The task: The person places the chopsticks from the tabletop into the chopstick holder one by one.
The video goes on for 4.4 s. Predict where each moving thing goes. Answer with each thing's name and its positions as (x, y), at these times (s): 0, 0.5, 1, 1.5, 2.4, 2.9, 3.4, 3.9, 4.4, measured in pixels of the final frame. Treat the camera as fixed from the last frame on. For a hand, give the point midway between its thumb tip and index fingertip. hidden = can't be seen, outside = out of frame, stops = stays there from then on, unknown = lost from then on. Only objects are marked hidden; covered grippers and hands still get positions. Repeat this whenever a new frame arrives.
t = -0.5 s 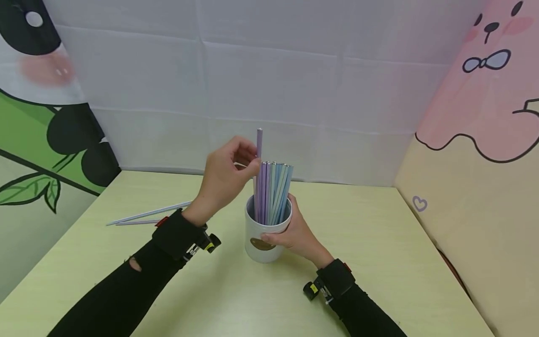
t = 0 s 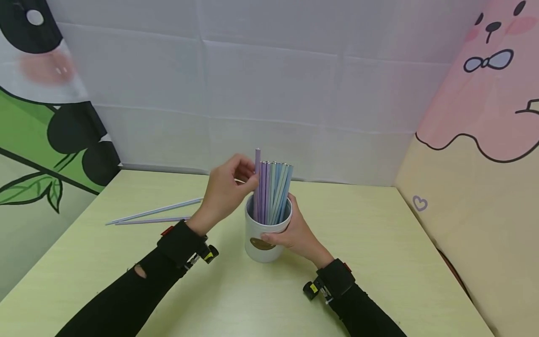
purple chopstick: (163, 221) (163, 221) (163, 221) (163, 221) (163, 220) (163, 223) (165, 237) (190, 230) (226, 191)
left hand: (248, 173) (237, 173) (209, 180) (195, 200) (189, 224) (190, 227) (192, 239) (204, 223) (225, 166)

